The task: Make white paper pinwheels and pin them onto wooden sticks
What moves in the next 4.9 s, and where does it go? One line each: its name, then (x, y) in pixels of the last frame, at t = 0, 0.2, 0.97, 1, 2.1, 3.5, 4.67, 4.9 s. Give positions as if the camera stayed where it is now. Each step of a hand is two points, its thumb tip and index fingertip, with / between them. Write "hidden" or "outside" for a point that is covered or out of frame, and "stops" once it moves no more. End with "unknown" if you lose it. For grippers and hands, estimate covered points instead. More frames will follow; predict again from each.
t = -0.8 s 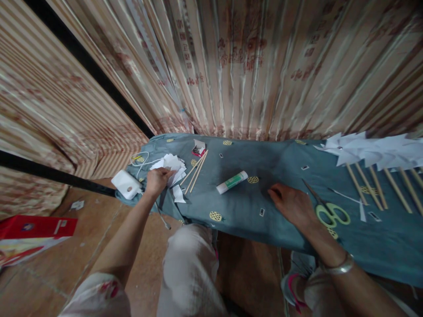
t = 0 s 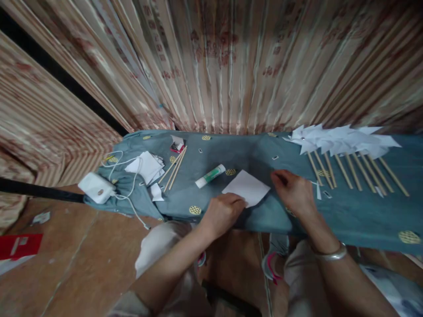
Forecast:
white paper square: (247, 188) (250, 192) (251, 190) (251, 190) (251, 193) (255, 190) stops
left hand: (239, 204)/(242, 205) (247, 210)/(249, 212) (242, 206)/(246, 203) (242, 206)/(245, 203) (224, 192)/(231, 194) (245, 199)/(249, 189) (258, 219)/(261, 202) (258, 220)/(261, 203)
right hand: (273, 176)/(270, 175) (274, 188)/(269, 187) (256, 218)/(242, 214) (256, 219)/(242, 214) (255, 221)/(247, 213) (265, 192)/(263, 197) (263, 188)/(263, 194) (263, 188)/(263, 194)

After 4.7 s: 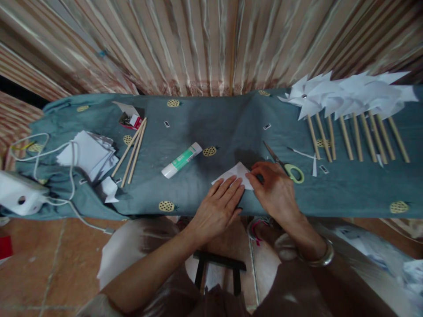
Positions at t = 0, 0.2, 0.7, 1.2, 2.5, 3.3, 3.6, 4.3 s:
white paper square: (237, 176) (237, 177) (237, 177) (238, 176) (244, 182) (239, 184) (241, 188) (231, 188)
left hand: (241, 210)/(246, 188) (242, 211)/(245, 189) (243, 210)/(244, 189) (242, 211)/(244, 189) (229, 190)/(240, 171) (232, 200)/(237, 197) (227, 205)/(234, 201) (225, 208)/(228, 196)
right hand: (249, 172)/(248, 179) (249, 172)/(249, 179) (248, 170)/(250, 179) (246, 182)/(248, 174) (250, 191)/(250, 190) (261, 199)/(247, 193) (261, 204)/(253, 204) (238, 184)/(236, 187)

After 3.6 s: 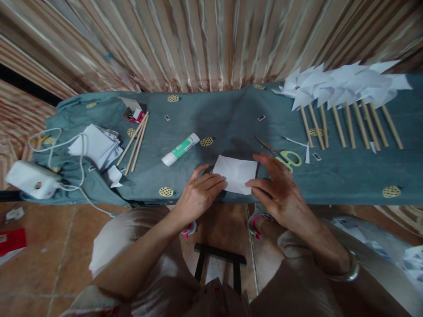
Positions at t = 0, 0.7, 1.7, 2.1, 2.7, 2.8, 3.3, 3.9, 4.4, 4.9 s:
white paper square: (235, 173) (225, 174) (222, 171) (223, 171) (222, 171) (222, 171) (223, 171) (225, 169) (228, 172) (225, 173)
left hand: (221, 189)/(229, 186) (219, 191)/(222, 180) (214, 190)/(221, 184) (214, 191)/(222, 185) (214, 191)/(222, 184) (213, 191)/(221, 184) (213, 189)/(222, 183) (229, 199)/(227, 176) (215, 205)/(221, 187) (203, 209)/(211, 196)
right hand: (253, 187)/(246, 188) (232, 170)/(230, 173) (226, 163)/(226, 166) (227, 163)/(226, 166) (226, 163)/(226, 161) (226, 163)/(226, 162) (227, 163)/(226, 162) (226, 168)/(226, 159) (251, 167)/(257, 148) (244, 171)/(242, 163)

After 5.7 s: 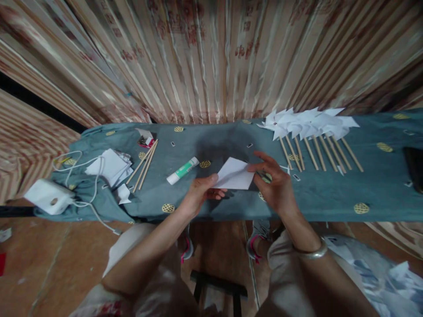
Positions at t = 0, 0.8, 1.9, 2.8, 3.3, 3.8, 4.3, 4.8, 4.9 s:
white paper square: (234, 175) (222, 158) (209, 141) (216, 146) (216, 147) (216, 147) (218, 150) stops
green-handled scissors: (269, 178) (264, 176) (242, 179) (237, 183) stops
left hand: (222, 175)/(224, 187) (215, 161)/(214, 165) (202, 145)/(201, 151) (209, 151)/(207, 158) (209, 152)/(207, 159) (209, 152)/(207, 158) (211, 155)/(209, 160) stops
right hand: (253, 175)/(247, 172) (269, 180)/(269, 174) (240, 183)/(235, 180) (237, 190)/(232, 182) (236, 191)/(232, 183) stops

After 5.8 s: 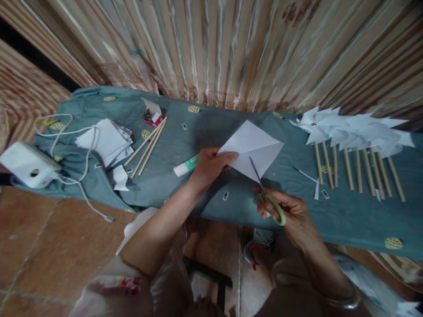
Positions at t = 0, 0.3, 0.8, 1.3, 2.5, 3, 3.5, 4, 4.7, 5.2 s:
white paper square: (250, 151) (250, 151) (251, 152) (241, 139) (264, 186) (281, 161) (258, 161) (237, 139) (243, 145) (244, 146)
green-handled scissors: (263, 191) (263, 191) (263, 191) (268, 192) (296, 179) (315, 167) (283, 173) (256, 198) (256, 193) (256, 194)
left hand: (240, 154)/(236, 160) (239, 154)/(236, 160) (239, 154)/(236, 159) (233, 146)/(227, 150) (252, 177)/(244, 183) (272, 184)/(265, 172) (256, 171)/(252, 170) (239, 149)/(236, 148) (244, 155)/(241, 152) (244, 156)/(242, 152)
right hand: (261, 204)/(256, 193) (261, 204)/(255, 193) (261, 204)/(255, 193) (271, 210)/(261, 197) (282, 194)/(286, 179) (289, 175)/(301, 168) (264, 180)/(270, 174) (251, 211)/(244, 199) (252, 207)/(245, 199) (252, 207)/(246, 197)

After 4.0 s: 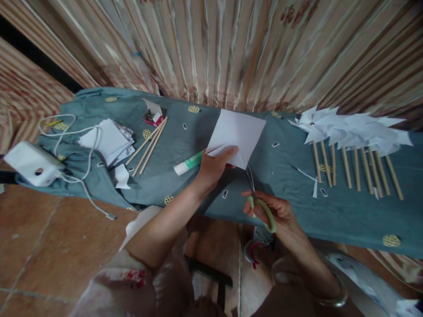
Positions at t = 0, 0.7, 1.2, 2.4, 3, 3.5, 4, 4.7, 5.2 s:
white paper square: (236, 138) (242, 144) (242, 145) (242, 145) (246, 148) (249, 150) stops
left hand: (237, 148)/(235, 147) (243, 154)/(240, 151) (243, 154)/(241, 151) (242, 157)/(238, 154) (246, 160)/(242, 157) (247, 162)/(244, 160) (247, 163)/(244, 161) stops

